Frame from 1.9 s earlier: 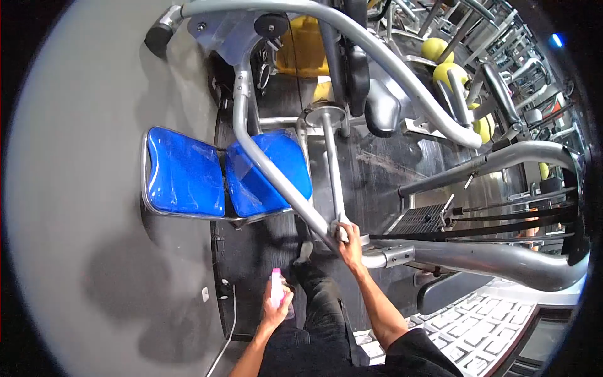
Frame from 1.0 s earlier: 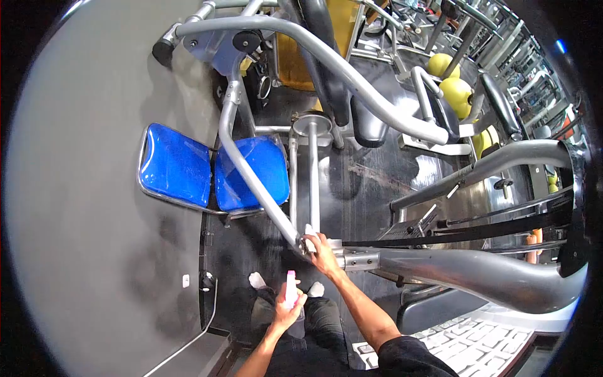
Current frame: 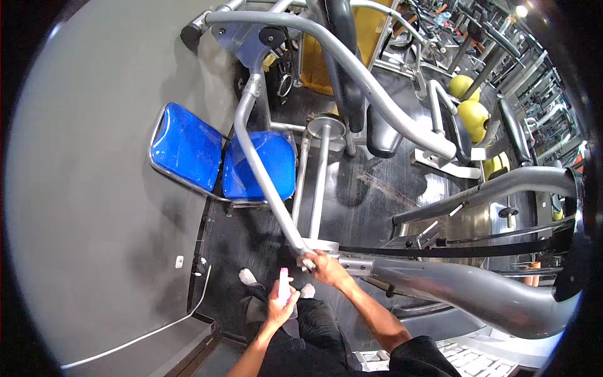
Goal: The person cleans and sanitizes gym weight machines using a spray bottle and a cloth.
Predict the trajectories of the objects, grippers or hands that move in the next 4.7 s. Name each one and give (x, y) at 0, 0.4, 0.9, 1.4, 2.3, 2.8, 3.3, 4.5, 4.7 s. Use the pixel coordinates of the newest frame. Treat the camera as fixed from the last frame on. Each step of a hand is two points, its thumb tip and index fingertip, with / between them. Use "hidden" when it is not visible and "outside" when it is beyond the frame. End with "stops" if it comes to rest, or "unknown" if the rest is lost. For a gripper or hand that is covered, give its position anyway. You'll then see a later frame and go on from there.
clear spray bottle with pink nozzle: (285, 288) (283, 294) (270, 292) (241, 279) (216, 243) (213, 240) (219, 229) (225, 181) (226, 177)
off-white cleaning cloth: (307, 261) (308, 257) (296, 244) (301, 244) (307, 249) (307, 248) (307, 248) (260, 155) (259, 159)
left hand: (298, 293)/(291, 281) (297, 298)/(289, 285) (284, 296)/(277, 284) (252, 285)/(248, 272) (225, 249)/(223, 238) (222, 247)/(222, 236) (227, 237)/(228, 224) (234, 183)/(233, 177) (235, 178)/(234, 174)
right hand: (313, 270)/(304, 257) (318, 275)/(307, 262) (306, 258)/(300, 240) (297, 272)/(298, 240) (292, 285)/(301, 249) unknown

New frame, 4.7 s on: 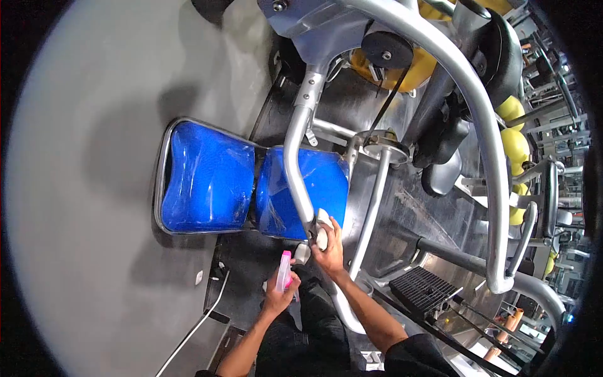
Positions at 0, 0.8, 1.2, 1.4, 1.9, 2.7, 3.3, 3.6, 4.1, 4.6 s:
clear spray bottle with pink nozzle: (285, 273) (286, 274) (287, 272) (285, 269) (271, 255) (250, 248) (244, 255) (231, 262) (234, 265) (235, 267)
off-white cleaning cloth: (321, 231) (330, 217) (328, 218) (325, 218) (326, 216) (327, 216) (332, 217) (321, 155) (287, 192) (279, 159)
left hand: (300, 280)/(294, 265) (302, 281)/(295, 265) (303, 279)/(296, 262) (302, 276)/(295, 258) (286, 262)/(281, 248) (264, 254)/(260, 239) (258, 264)/(252, 247) (247, 269)/(240, 251) (249, 273)/(241, 254) (249, 273)/(242, 256)
right hand: (314, 243)/(323, 222) (321, 218)/(337, 210) (318, 219)/(338, 209) (315, 218)/(334, 209) (319, 215)/(335, 210) (321, 216)/(336, 212) (326, 214)/(340, 213) (313, 163)/(326, 150) (296, 199)/(284, 188) (285, 168)/(279, 149)

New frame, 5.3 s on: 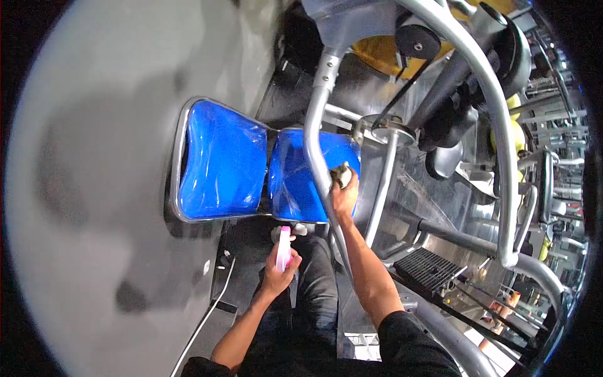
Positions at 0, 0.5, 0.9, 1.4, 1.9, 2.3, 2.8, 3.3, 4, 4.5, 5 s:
clear spray bottle with pink nozzle: (284, 251) (287, 250) (280, 253) (273, 246) (283, 210) (285, 191) (296, 199) (303, 200) (306, 155) (308, 191) (292, 193)
off-white cleaning cloth: (341, 175) (341, 176) (343, 177) (343, 175) (340, 178) (339, 107) (333, 181) (328, 120) (339, 65) (342, 101) (308, 87)
left hand: (300, 257)/(293, 240) (302, 259)/(297, 240) (296, 261)/(289, 243) (289, 252)/(281, 234) (301, 216)/(293, 202) (305, 194)/(297, 188) (313, 203)/(306, 197) (319, 206)/(311, 192) (325, 163)/(315, 146) (325, 196)/(316, 180) (310, 197)/(299, 180)
right hand: (336, 182)/(351, 169) (337, 179)/(350, 168) (337, 180)/(352, 168) (337, 178)/(355, 170) (335, 176)/(346, 174) (330, 104)/(338, 102) (331, 185)/(327, 171) (327, 136)/(327, 120) (342, 77)/(343, 59) (345, 109)/(340, 90) (307, 97)/(303, 91)

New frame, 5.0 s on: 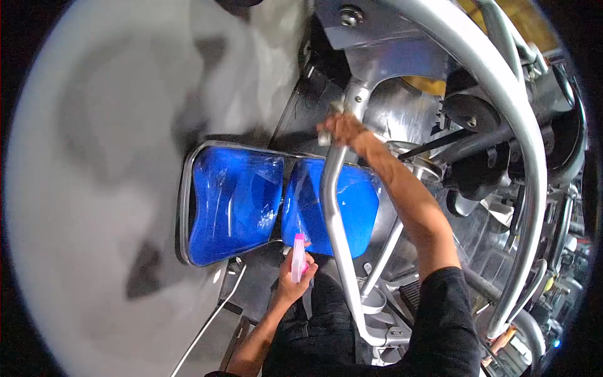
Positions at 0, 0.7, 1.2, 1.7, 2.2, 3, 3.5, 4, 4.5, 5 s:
clear spray bottle with pink nozzle: (299, 259) (283, 274) (273, 291) (266, 311) (267, 328) (288, 339) (331, 369) (327, 372) (328, 373) outside
off-white cleaning cloth: (331, 125) (309, 183) (309, 202) (327, 284) (342, 260) (344, 284) (368, 336) (369, 339) (373, 332) (366, 336)
left hand: (317, 265)/(308, 246) (299, 278)/(287, 259) (290, 296)/(278, 277) (281, 316)/(271, 299) (283, 335)/(274, 318) (301, 345)/(298, 341) (339, 371)/(340, 361) (336, 374)/(334, 366) (336, 375)/(335, 366) outside/(309, 371)
right hand: (328, 138)/(324, 129) (312, 186)/(311, 181) (312, 204)/(315, 201) (332, 277)/(328, 273) (343, 285)/(335, 278) (347, 295)/(349, 281) (372, 346)/(379, 336) (371, 340)/(387, 331) (371, 337)/(380, 327) (357, 342)/(365, 330)

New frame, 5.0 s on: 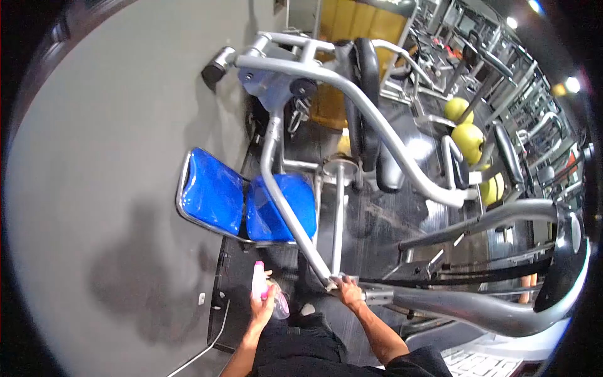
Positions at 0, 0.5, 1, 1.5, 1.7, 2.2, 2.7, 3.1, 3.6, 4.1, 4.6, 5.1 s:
clear spray bottle with pink nozzle: (264, 287) (207, 262) (215, 222) (217, 148) (218, 142) (230, 133) (231, 131) (225, 135) (235, 131) (218, 145) (218, 146) (213, 148)
off-white cleaning cloth: (336, 284) (331, 281) (317, 214) (304, 67) (248, 56) (276, 61) (300, 51) (304, 45) (297, 61) (303, 47) (256, 48) (250, 46)
left hand: (274, 286)/(268, 273) (214, 261)/(209, 247) (222, 217)/(219, 205) (230, 150)/(227, 146) (230, 144)/(227, 136) (241, 136)/(239, 130) (241, 134)/(239, 127) (236, 136)/(234, 130) (245, 134)/(245, 131) (229, 145)/(227, 140) (228, 145)/(224, 141) (223, 144)/(222, 148)
right hand: (330, 293)/(332, 277) (330, 284)/(337, 274) (322, 211)/(319, 217) (306, 79)/(307, 59) (258, 64)/(252, 47) (284, 69)/(277, 60) (305, 54)/(300, 45) (312, 50)/(307, 42) (304, 61)/(298, 51) (294, 51)/(297, 52) (264, 43)/(268, 39) (255, 46)/(253, 39)

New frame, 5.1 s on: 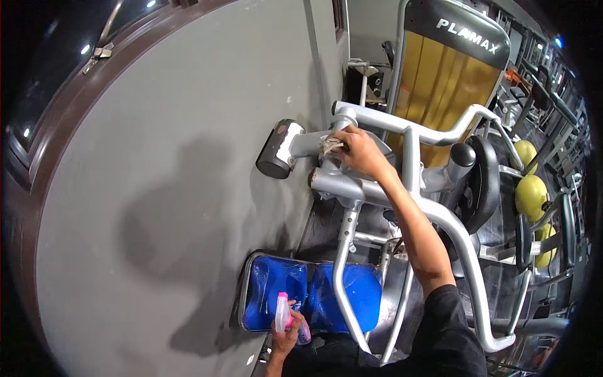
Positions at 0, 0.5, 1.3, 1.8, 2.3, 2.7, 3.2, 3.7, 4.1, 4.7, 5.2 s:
clear spray bottle with pink nozzle: (286, 316) (277, 324) (283, 320) (303, 309) (305, 309) (313, 307) (308, 309) (288, 313) (287, 312) (277, 317) (287, 314)
off-white cleaning cloth: (331, 146) (285, 135) (323, 178) (323, 168) (369, 210) (347, 178) (396, 164) (368, 156) (359, 141) (376, 173) (411, 155)
left hand: (300, 317)/(298, 313) (291, 322)/(284, 312) (297, 321)/(293, 316) (315, 312)/(312, 301) (318, 312)/(314, 301) (326, 310)/(323, 297) (320, 312)/(316, 298) (302, 315)/(299, 310) (301, 316)/(299, 311) (291, 318)/(286, 308) (299, 316)/(294, 305)
right hand: (338, 148)/(334, 132) (293, 133)/(293, 126) (338, 179)/(329, 168) (335, 167)/(329, 154) (379, 222)/(368, 209) (358, 185)/(356, 168) (405, 167)/(399, 157) (365, 151)/(362, 150) (360, 146)/(358, 142) (367, 174)/(365, 168) (426, 165)/(419, 152)

